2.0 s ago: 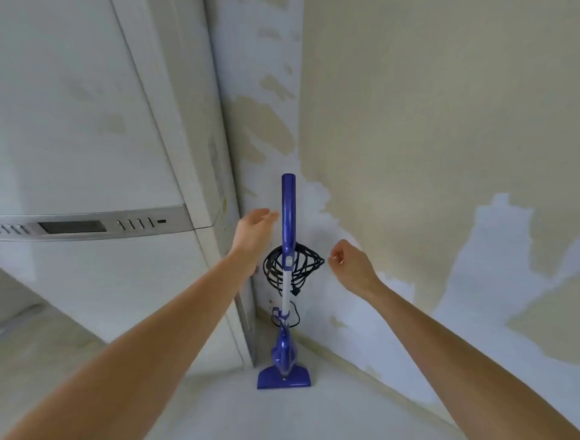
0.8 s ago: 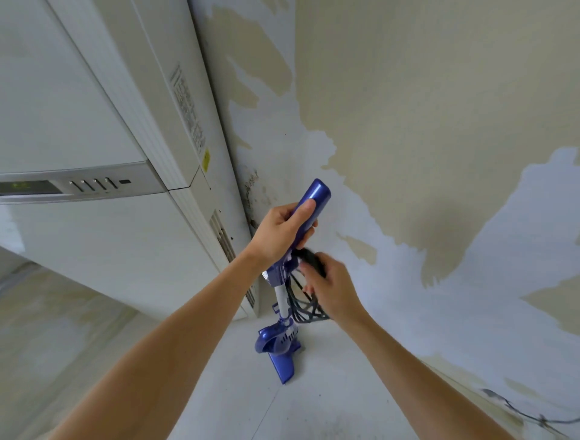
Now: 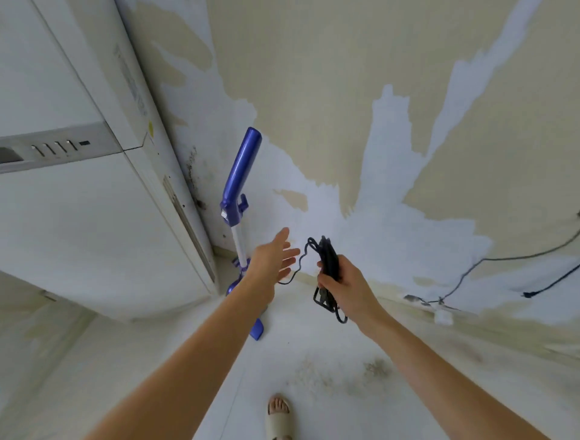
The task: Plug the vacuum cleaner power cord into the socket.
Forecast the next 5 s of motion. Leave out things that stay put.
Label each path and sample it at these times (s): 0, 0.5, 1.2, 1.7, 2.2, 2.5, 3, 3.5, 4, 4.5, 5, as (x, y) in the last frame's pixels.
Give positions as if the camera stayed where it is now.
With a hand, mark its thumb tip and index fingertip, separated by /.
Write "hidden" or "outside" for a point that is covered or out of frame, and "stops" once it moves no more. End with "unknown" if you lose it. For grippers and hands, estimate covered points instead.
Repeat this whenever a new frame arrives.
black vacuum power cord: (327, 272) (327, 375) (332, 365) (344, 374) (347, 368) (334, 380) (358, 386) (408, 350) (435, 398) (428, 372) (427, 366)
left hand: (289, 229)/(295, 245) (324, 335)/(329, 338) (315, 322)/(318, 326) (344, 340)/(342, 339) (350, 358)/(343, 358) (334, 381)/(325, 377) (400, 354)/(388, 359) (423, 361)/(417, 356) (449, 350)/(442, 347) (444, 324)/(444, 327) (442, 323)/(446, 327)
right hand: (321, 274)/(319, 266) (337, 396)/(335, 371) (352, 386)/(352, 386) (468, 379)/(474, 410) (392, 342)/(394, 354) (370, 353)/(375, 363) (412, 356)/(416, 365) (484, 365)/(483, 364) (474, 338)/(469, 340) (459, 321)/(457, 318) (462, 317)/(457, 318)

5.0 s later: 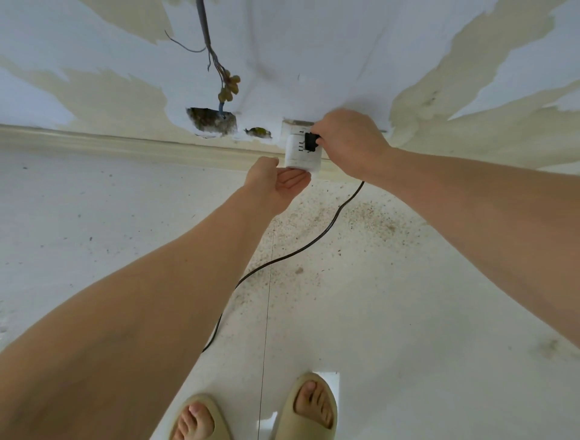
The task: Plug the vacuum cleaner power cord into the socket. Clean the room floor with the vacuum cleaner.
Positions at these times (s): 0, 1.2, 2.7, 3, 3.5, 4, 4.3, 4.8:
black vacuum power cord: (281, 259) (217, 336) (55, 425) stops
left hand: (281, 162)/(299, 171) (191, 210)/(189, 219) unknown
right hand: (332, 133)/(324, 140) (313, 165)/(295, 156) unknown

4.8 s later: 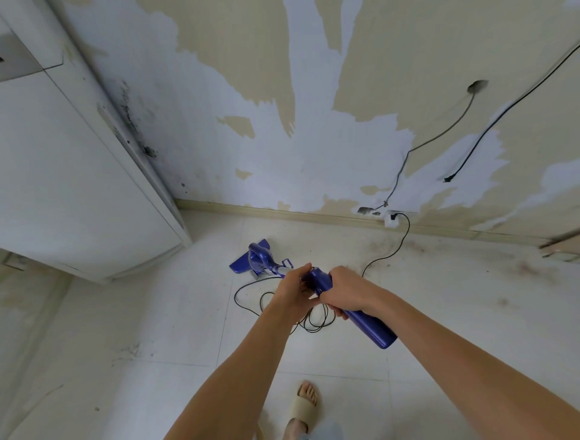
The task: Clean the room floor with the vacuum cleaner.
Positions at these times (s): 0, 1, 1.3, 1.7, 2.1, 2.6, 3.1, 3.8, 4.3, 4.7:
blue stick vacuum cleaner: (276, 269) (235, 270) (196, 244) (177, 245) (177, 231) (182, 218) (181, 241) (174, 301) (169, 245) (165, 224)
left hand: (315, 268)/(319, 274) (245, 270)/(243, 277) (172, 255)/(175, 262) (139, 264)/(144, 270) (152, 245)/(146, 245) (155, 229)/(148, 233) (158, 276)/(149, 275) (165, 363)/(149, 369) (158, 274)/(150, 276) (126, 251)/(115, 249)
right hand: (325, 298)/(325, 291) (220, 320)/(223, 312) (130, 306)/(142, 297) (80, 318)/(103, 302) (82, 289)/(97, 281) (98, 273)/(103, 266) (112, 321)/(112, 316) outside/(112, 435) (113, 328)/(114, 321) (72, 293)/(76, 285)

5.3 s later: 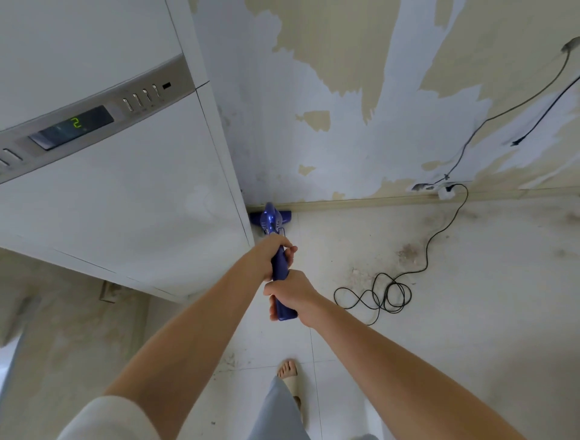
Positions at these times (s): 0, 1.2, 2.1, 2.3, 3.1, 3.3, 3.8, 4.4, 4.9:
blue stick vacuum cleaner: (271, 223) (429, 318) (400, 200) (408, 219) (464, 267) (437, 239) (403, 202) (451, 238) (565, 313)
left hand: (294, 248)/(292, 248) (453, 340)/(453, 340) (417, 223)/(416, 220) (426, 248)/(425, 246) (479, 285)/(479, 284) (454, 267)/(456, 264) (415, 230)/(410, 227) (481, 264)/(486, 261) outside
right hand: (270, 295)/(271, 289) (455, 404)/(455, 398) (418, 256)/(414, 249) (434, 288)/(427, 281) (499, 335)/(498, 330) (467, 309)/(467, 303) (412, 261)/(408, 256) (494, 305)/(490, 300) outside

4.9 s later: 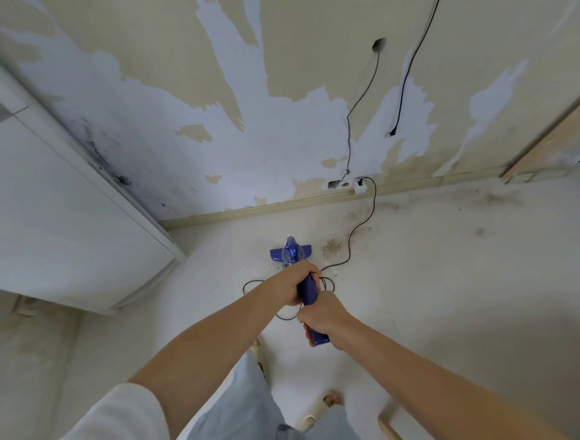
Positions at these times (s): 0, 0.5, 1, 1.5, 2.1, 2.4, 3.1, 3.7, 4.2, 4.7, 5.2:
blue stick vacuum cleaner: (292, 254) (295, 217) (282, 171) (294, 187) (298, 186) (293, 172) (301, 186) (300, 177) (287, 172) (315, 194) (366, 216)
left hand: (322, 278)/(315, 274) (318, 246)/(314, 242) (313, 198)/(311, 192) (319, 217)/(317, 211) (322, 218)/(320, 214) (316, 196)/(315, 191) (331, 210)/(329, 204) (329, 207)/(329, 202) (297, 181)/(294, 174) (353, 213)/(350, 207) (399, 241)/(399, 234)
right hand: (302, 319)/(302, 313) (307, 273)/(307, 269) (309, 215)/(306, 211) (314, 241)/(313, 236) (316, 243)/(315, 239) (311, 215)/(308, 214) (330, 232)/(327, 229) (327, 230)/(326, 227) (286, 198)/(286, 194) (351, 236)/(350, 230) (399, 269)/(398, 264)

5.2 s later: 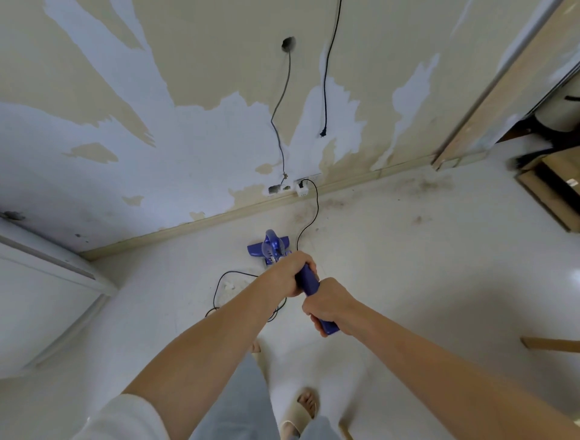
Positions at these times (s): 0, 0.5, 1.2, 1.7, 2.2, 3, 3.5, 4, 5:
blue stick vacuum cleaner: (274, 249) (272, 188) (271, 169) (296, 193) (284, 173) (316, 197) (303, 178) (328, 186) (336, 165)
left hand: (314, 271)/(311, 265) (305, 216)/(303, 210) (296, 190)/(294, 184) (326, 212)/(325, 208) (295, 200)/(293, 195) (345, 220)/(345, 215) (332, 211)/(332, 207) (369, 212)/(370, 207) (366, 190)/(367, 184)
right hand: (310, 308)/(309, 302) (299, 241)/(300, 238) (298, 210)/(294, 203) (323, 240)/(323, 237) (292, 223)/(292, 217) (344, 252)/(342, 248) (336, 237)/(334, 232) (378, 238)/(374, 234) (376, 212)/(374, 208)

